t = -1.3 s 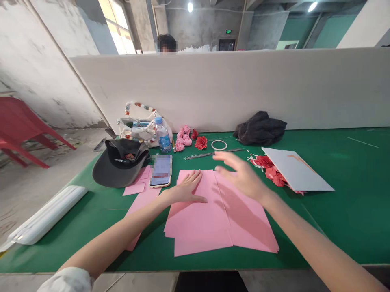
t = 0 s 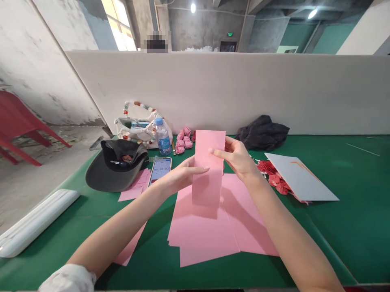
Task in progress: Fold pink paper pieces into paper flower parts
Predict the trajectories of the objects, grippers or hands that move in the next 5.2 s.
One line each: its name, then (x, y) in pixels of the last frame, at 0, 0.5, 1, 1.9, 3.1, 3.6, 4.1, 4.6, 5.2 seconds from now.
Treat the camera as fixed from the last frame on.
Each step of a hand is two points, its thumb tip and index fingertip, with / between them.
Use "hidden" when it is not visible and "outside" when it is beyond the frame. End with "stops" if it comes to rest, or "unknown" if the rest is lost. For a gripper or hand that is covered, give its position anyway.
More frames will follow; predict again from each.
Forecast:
pink paper strip: (208, 168) (195, 174) (192, 172) (207, 156) (211, 174) stops
left hand: (209, 167)/(214, 157) (205, 164)/(211, 163) (200, 167)/(205, 172) (211, 165)/(212, 164) (223, 179)/(228, 182) (222, 178)/(228, 183) (223, 177)/(227, 183) (219, 177)/(214, 165) (222, 182)/(226, 176)
right hand: (210, 151)/(209, 141) (211, 149)/(205, 134) (205, 154)/(194, 143) (212, 152)/(209, 140) (210, 150)/(210, 147) (211, 149)/(209, 148) (212, 148)/(210, 149) (215, 145)/(213, 145) (213, 147)/(213, 147)

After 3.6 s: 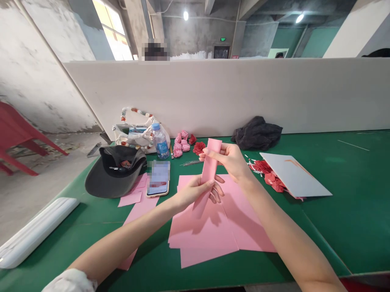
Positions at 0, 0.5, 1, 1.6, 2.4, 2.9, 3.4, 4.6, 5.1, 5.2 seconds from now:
pink paper strip: (207, 176) (207, 175) (208, 173) (208, 175) (203, 171) (204, 173) (217, 163) (222, 202) (226, 217) (227, 218)
left hand: (217, 179)/(223, 183) (218, 178)/(223, 184) (215, 178)/(210, 166) (218, 182)/(221, 177) (213, 176)/(213, 167) (215, 179)/(215, 169) (220, 197)/(222, 193) (216, 193)/(213, 177) (214, 204)/(206, 195) (215, 205)/(206, 192)
right hand: (206, 151)/(204, 151) (206, 150)/(205, 151) (209, 148)/(208, 148) (208, 150)/(209, 150) (205, 161)/(206, 157) (224, 136)/(221, 143) (219, 143)/(223, 150) (221, 181)/(227, 190) (213, 186)/(220, 190) (214, 183)/(219, 187)

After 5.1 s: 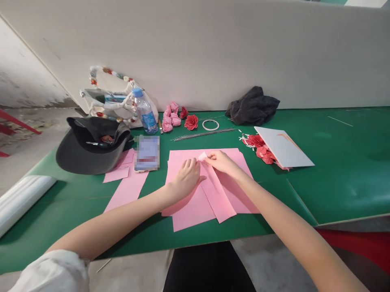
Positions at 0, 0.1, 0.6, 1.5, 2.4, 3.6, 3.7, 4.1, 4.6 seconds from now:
pink paper strip: (216, 188) (217, 189) (213, 192) (213, 186) (209, 180) (210, 176) (211, 178) (212, 178) (216, 178)
left hand: (205, 177)/(198, 169) (206, 177)/(197, 167) (206, 179)/(198, 163) (205, 172)/(201, 166) (207, 177)/(203, 164) (210, 179)/(206, 166) (212, 183)/(207, 167) (216, 190)/(207, 167) (216, 191)/(206, 167)
right hand: (205, 160)/(211, 164) (206, 157)/(210, 161) (208, 160)/(213, 165) (208, 158)/(213, 163) (214, 162)/(220, 166) (216, 170)/(226, 173) (217, 171)/(227, 173) (219, 172)/(227, 176) (219, 179)/(231, 185)

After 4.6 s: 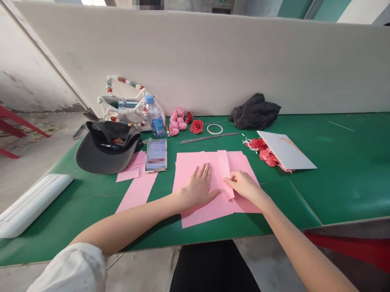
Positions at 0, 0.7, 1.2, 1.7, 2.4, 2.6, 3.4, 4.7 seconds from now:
pink paper strip: (225, 175) (229, 173) (231, 184) stops
pink paper strip: (136, 194) (136, 194) (136, 194) (129, 203) (160, 166) (188, 155) (203, 176) (211, 167)
left hand: (222, 190)/(212, 168) (226, 199)/(211, 168) (202, 149)/(201, 128) (123, 94)/(136, 87) (142, 97)/(175, 116) (193, 129)/(205, 143) (214, 165)/(215, 170) (221, 169)/(215, 158)
right hand: (224, 179)/(236, 185) (231, 190)/(243, 195) (213, 180)/(215, 179) (117, 235)/(131, 197) (175, 161)/(169, 158) (204, 146)/(204, 146) (212, 154)/(210, 157) (220, 145)/(220, 145)

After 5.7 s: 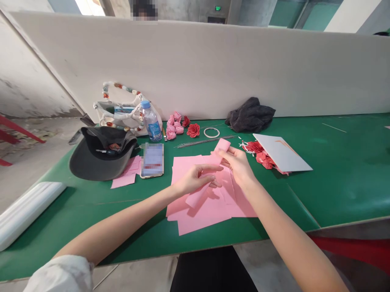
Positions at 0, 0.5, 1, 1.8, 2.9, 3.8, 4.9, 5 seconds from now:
pink paper strip: (208, 174) (208, 172) (206, 174) (243, 151) (217, 204) (219, 204) (219, 199) (220, 198)
left hand: (218, 175)/(223, 169) (218, 177)/(223, 172) (218, 178)/(223, 174) (210, 178)/(211, 181) (210, 182)/(209, 170) (210, 184)/(205, 173) (210, 185)/(205, 180) (211, 186)/(205, 179)
right hand: (216, 151)/(216, 152) (231, 142)/(232, 142) (213, 158)/(218, 167) (246, 140)/(246, 141) (214, 171)/(220, 177) (210, 169)/(217, 178) (219, 176)/(223, 177) (217, 174)/(223, 178)

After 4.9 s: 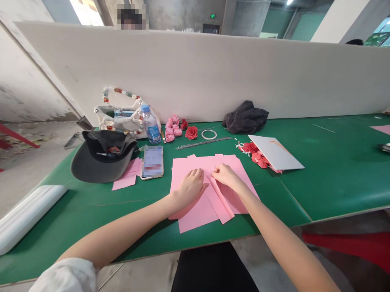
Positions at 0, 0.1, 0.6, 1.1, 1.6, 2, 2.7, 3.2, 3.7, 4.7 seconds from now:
pink paper strip: (218, 197) (219, 196) (218, 192) (219, 192) (219, 191) (220, 189) (219, 181) (219, 184) (222, 178) (230, 179)
left hand: (208, 184)/(204, 180) (210, 185)/(204, 179) (211, 187)/(207, 176) (210, 186)/(208, 183) (216, 196)/(209, 181) (216, 196)/(210, 180) (214, 191)/(212, 183) (216, 197)/(211, 180) (218, 200)/(212, 180) (219, 202)/(211, 180)
right hand: (217, 175)/(221, 176) (215, 174)/(221, 177) (212, 171)/(213, 177) (212, 177)/(218, 181) (217, 177)/(223, 181) (215, 178)/(224, 185) (217, 180)/(222, 187) (224, 182)/(227, 187) (222, 186)/(231, 193) (228, 193)/(241, 196)

